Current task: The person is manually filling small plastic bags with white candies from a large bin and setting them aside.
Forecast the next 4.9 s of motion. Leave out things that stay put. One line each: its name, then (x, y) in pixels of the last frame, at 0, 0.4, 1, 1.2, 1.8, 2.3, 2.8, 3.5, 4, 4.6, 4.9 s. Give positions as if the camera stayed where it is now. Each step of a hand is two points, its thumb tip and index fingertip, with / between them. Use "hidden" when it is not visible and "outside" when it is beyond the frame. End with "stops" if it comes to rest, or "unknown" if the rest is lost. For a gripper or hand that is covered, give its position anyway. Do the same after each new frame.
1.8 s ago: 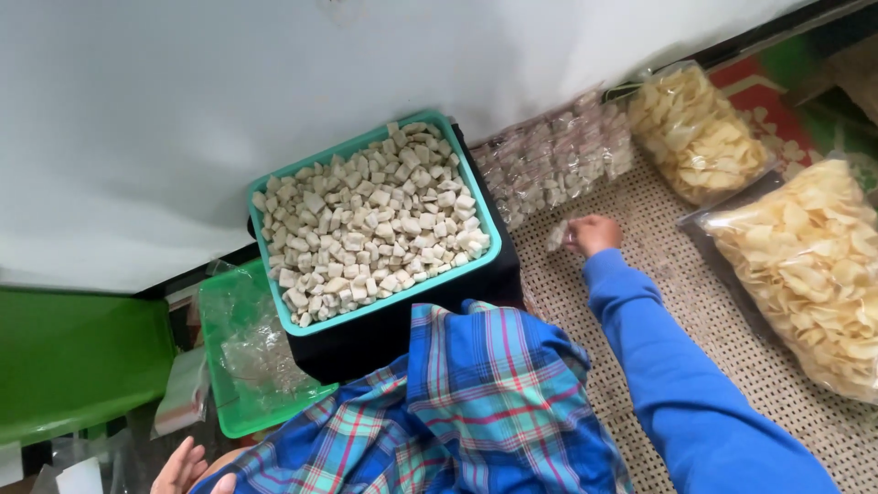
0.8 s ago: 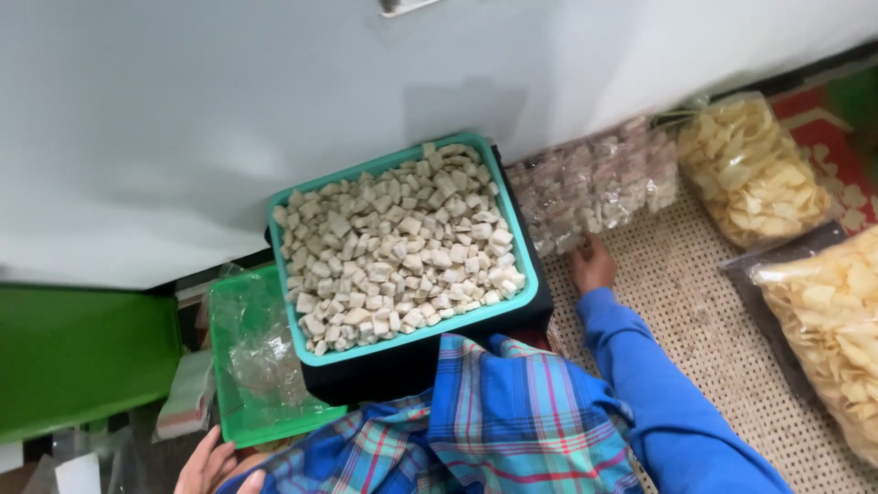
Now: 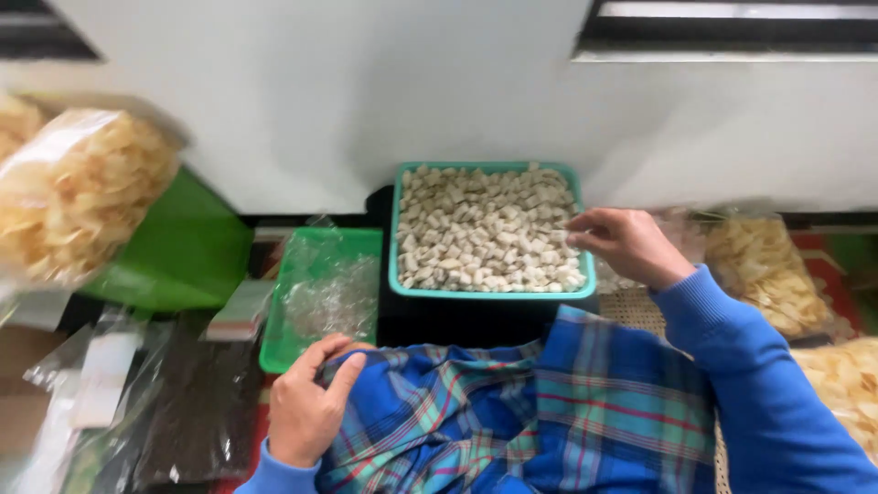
small clear zip bag with red seal: hidden hidden hidden hidden hidden (337, 233) (440, 235) (504, 245) (502, 251) (491, 269) (500, 253)
left hand: (358, 364)/(345, 343) (492, 420)/(483, 429) (340, 301)/(328, 286) (336, 282)/(320, 268) (364, 227)/(354, 220) (340, 232)/(336, 226) (411, 254)/(419, 251) (498, 248)/(478, 239) (506, 251)/(504, 244) (502, 263)/(504, 256) (506, 256)/(497, 236)
right hand: (574, 243)/(573, 228) (471, 393)/(431, 364) (486, 339)/(481, 347) (507, 258)/(498, 253) (489, 329)/(479, 318) (493, 334)/(485, 316) (475, 225)/(467, 193) (516, 240)/(513, 240) (520, 230)/(510, 238) (516, 240)/(511, 250) (511, 248)/(508, 246)

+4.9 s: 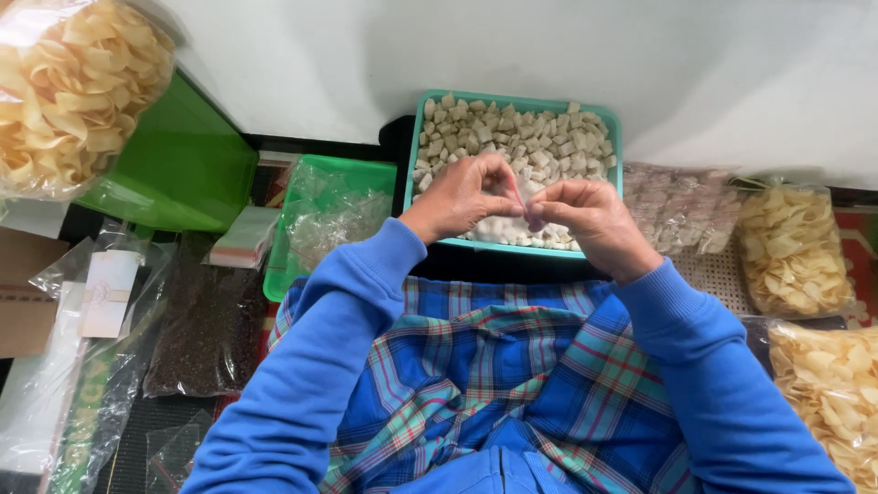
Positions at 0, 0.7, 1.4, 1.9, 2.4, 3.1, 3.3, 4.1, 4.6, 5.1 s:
small clear zip bag with red seal: (519, 213) (519, 201) (527, 199) (518, 206) (508, 187) (508, 184) (509, 188) stops
left hand: (525, 216)/(517, 194) (509, 204)/(505, 210) (510, 198)/(515, 190) (500, 181)/(497, 195) (492, 166)/(485, 177) (486, 169)/(480, 180) (487, 170)/(483, 181) (487, 174)/(483, 183) (500, 177)/(495, 186) (503, 177)/(499, 185)
right hand: (532, 208)/(529, 205) (538, 198)/(534, 190) (538, 185)/(537, 185) (521, 299)/(503, 298) (659, 436)/(618, 437) (539, 213)/(537, 198) (546, 207)/(546, 193) (548, 187)/(551, 174) (524, 200)/(517, 191) (525, 222)/(517, 207)

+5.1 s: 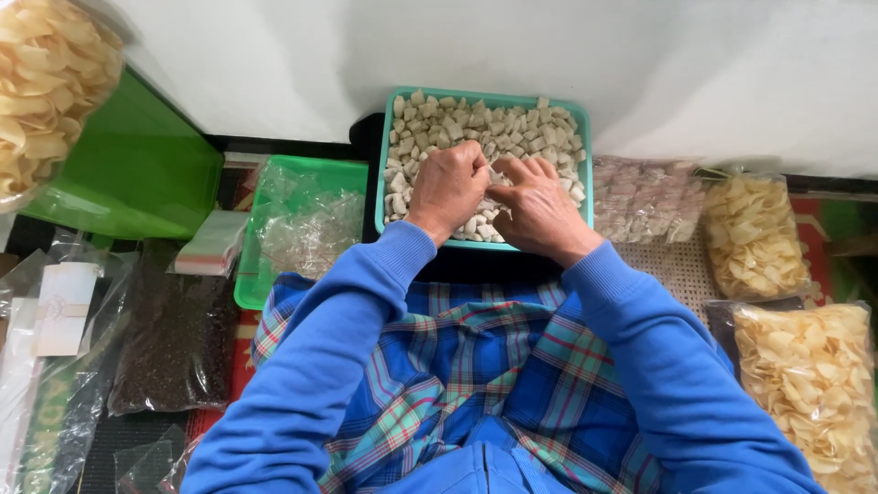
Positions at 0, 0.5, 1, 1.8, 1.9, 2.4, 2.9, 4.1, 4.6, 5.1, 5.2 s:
right hand: (504, 214)/(496, 200) (542, 200)/(539, 194) (524, 191)/(518, 173) (518, 183)/(503, 182) (518, 192)/(500, 187) (531, 218)/(535, 205) (508, 232)/(520, 212) (515, 185)/(510, 164) (500, 189)/(498, 166) (545, 201)/(544, 197) (533, 228)/(537, 220)

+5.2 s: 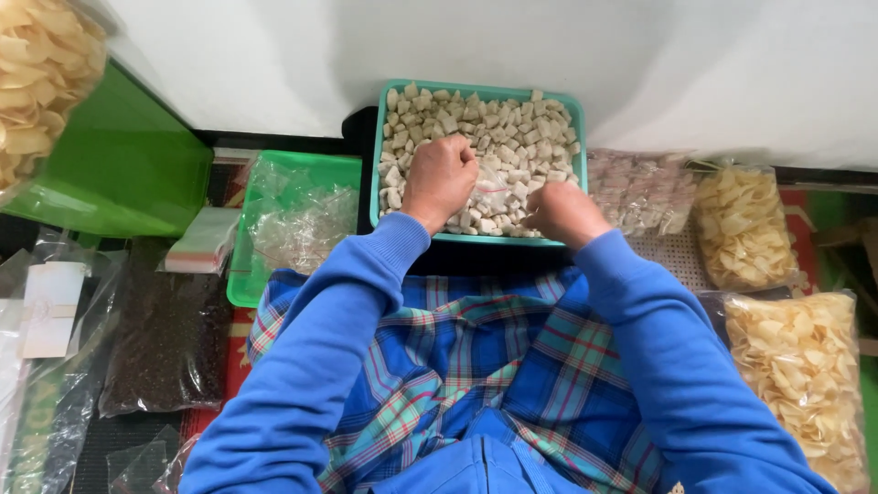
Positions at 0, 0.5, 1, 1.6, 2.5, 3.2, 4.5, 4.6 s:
left hand: (468, 164)/(471, 171) (470, 165)/(470, 170) (470, 165)/(471, 173) (481, 170)/(481, 179) (489, 166)/(487, 174) (514, 171)/(500, 162) (468, 174)/(475, 184) (467, 174)/(474, 184)
right hand: (526, 221)/(529, 213) (500, 223)/(507, 214) (517, 200)/(518, 185) (506, 188)/(495, 174) (505, 195)/(506, 192) (515, 185)/(515, 180) (530, 179)/(534, 179) (530, 186)/(530, 181)

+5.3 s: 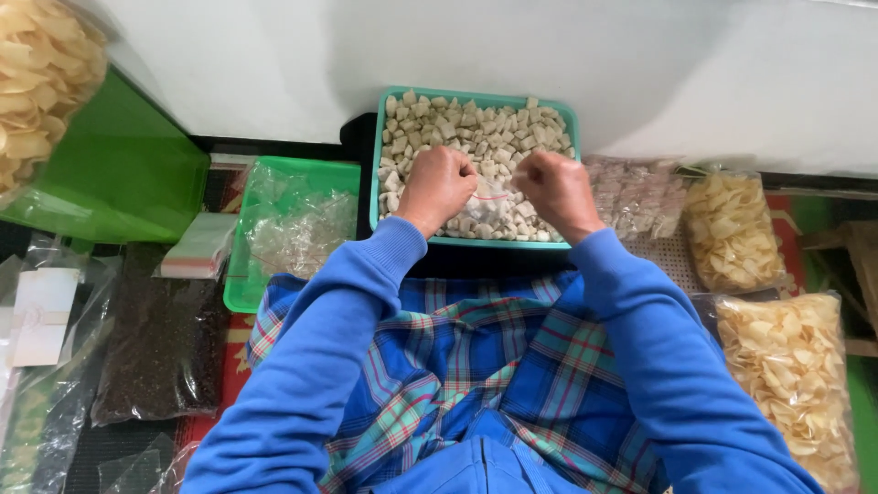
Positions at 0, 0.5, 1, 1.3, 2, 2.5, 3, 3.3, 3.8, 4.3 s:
small clear zip bag with red seal: (490, 200) (482, 207) (481, 205) (489, 195) (500, 177) (497, 169) (499, 169) (490, 189) stops
left hand: (468, 182)/(474, 191) (474, 185)/(479, 193) (477, 184)/(480, 190) (504, 192)/(485, 175) (507, 194)/(495, 173) (503, 183)/(492, 170) (499, 185)/(500, 160) (491, 151)/(490, 147) (504, 163)/(501, 156) (494, 155)/(491, 164)
right hand: (517, 183)/(520, 171) (495, 192)/(494, 186) (499, 199)/(489, 184) (510, 186)/(507, 177) (524, 162)/(529, 145) (527, 159)/(531, 141) (529, 158)/(530, 144) (519, 167)/(518, 155) (501, 170)/(503, 166) (510, 169)/(511, 168)

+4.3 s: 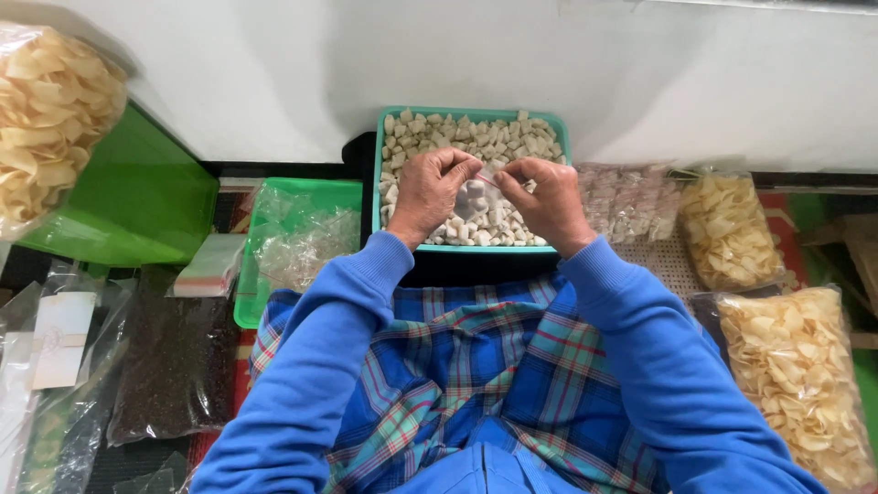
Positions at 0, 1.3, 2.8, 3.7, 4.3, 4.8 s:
small clear zip bag with red seal: (476, 195) (660, 247) (608, 228) (620, 227) hidden hidden
left hand: (482, 164)/(481, 173) (477, 172)/(480, 149) (504, 194)/(508, 154) (506, 182)/(511, 147) (476, 197)/(482, 175) (288, 341)/(305, 327)
right hand: (498, 177)/(500, 175) (679, 244)/(676, 242) (599, 231)/(619, 229) (602, 256)/(616, 247) (607, 290)/(596, 287) (683, 324)/(671, 323)

